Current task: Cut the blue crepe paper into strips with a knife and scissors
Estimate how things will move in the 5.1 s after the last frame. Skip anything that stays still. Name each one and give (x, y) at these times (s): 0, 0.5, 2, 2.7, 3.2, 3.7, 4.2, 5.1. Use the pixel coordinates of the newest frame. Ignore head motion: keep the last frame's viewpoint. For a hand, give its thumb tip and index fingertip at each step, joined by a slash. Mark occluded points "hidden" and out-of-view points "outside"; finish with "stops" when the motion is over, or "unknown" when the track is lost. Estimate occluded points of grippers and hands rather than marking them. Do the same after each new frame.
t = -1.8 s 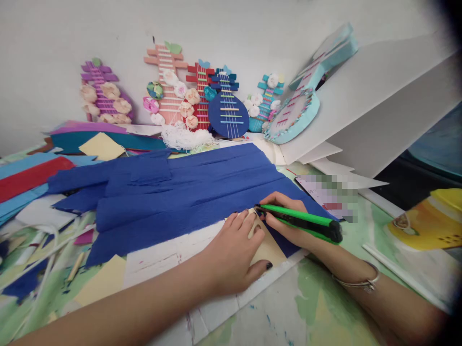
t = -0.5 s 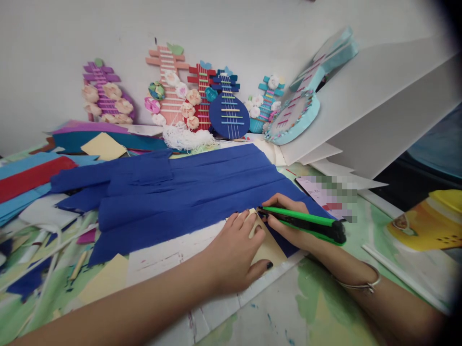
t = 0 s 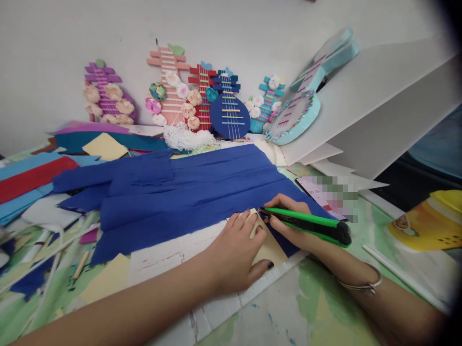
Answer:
green and black utility knife: (302, 221) (304, 221) (307, 223) (309, 225) (310, 227) (311, 228) (310, 236) (311, 242)
right hand: (272, 216)/(268, 211) (273, 217)/(268, 211) (273, 219)/(270, 213) (277, 221)/(271, 215) (275, 222)/(271, 217) (275, 222)/(272, 218) (277, 228)/(272, 221) (279, 232)/(274, 225)

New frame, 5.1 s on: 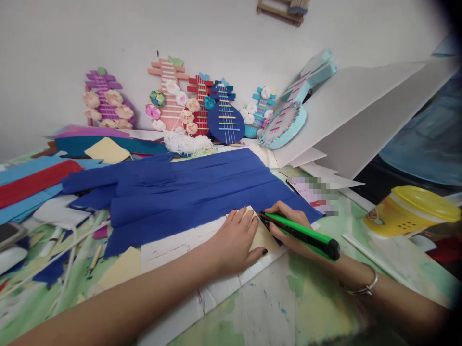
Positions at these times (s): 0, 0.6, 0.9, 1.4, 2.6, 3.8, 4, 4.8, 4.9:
green and black utility knife: (298, 231) (299, 233) (300, 235) (302, 237) (308, 238) (309, 239) (310, 240) (310, 252) (311, 253)
right hand: (271, 224)/(268, 218) (272, 224)/(268, 217) (274, 225)/(270, 219) (275, 227)/(270, 221) (279, 228)/(274, 223) (279, 229)/(274, 224) (279, 229)/(275, 225) (282, 239)/(276, 228) (284, 239)/(277, 228)

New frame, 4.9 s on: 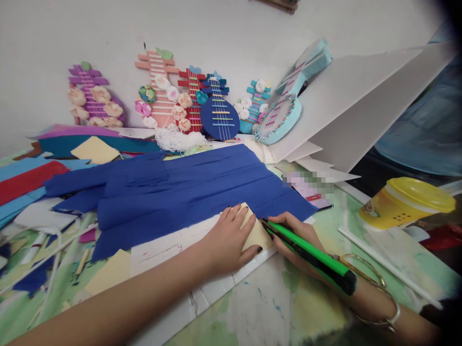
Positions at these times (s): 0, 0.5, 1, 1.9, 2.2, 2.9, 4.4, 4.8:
green and black utility knife: (305, 249) (306, 253) (310, 255) (315, 257) (317, 259) (324, 267) (335, 282) (338, 285)
right hand: (279, 236)/(271, 225) (277, 239)/(272, 227) (279, 239)/(273, 229) (281, 242)/(275, 231) (282, 244)/(277, 233) (287, 249)/(279, 236) (292, 252)/(285, 244) (292, 257)/(286, 248)

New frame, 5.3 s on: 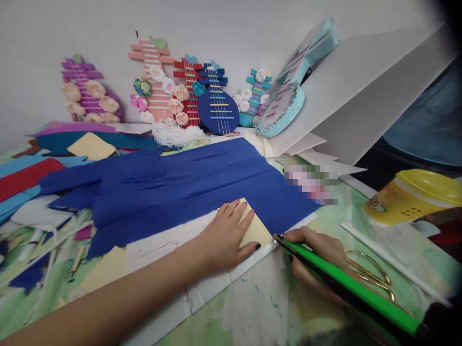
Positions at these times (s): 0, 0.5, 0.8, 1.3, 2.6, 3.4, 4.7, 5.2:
green and black utility knife: (340, 284) (342, 285) (358, 267) (270, 175) (250, 186) stops

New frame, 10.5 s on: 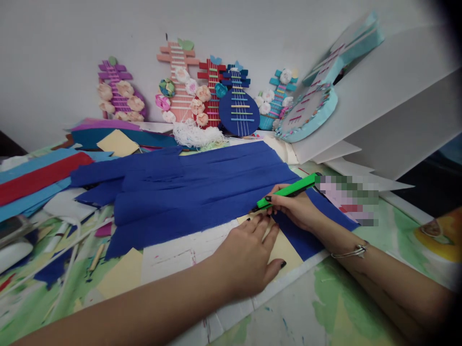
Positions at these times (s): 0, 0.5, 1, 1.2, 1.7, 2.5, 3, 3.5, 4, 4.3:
green and black utility knife: (286, 192) (287, 193) (288, 192) (289, 191) (290, 189) (293, 188) (294, 186) stops
right hand: (266, 198)/(271, 201) (266, 199)/(271, 201) (268, 197)/(273, 199) (269, 197)/(274, 198) (271, 196)/(276, 197) (274, 193)/(279, 195) (275, 192)/(281, 195) (277, 192)/(282, 194) stops

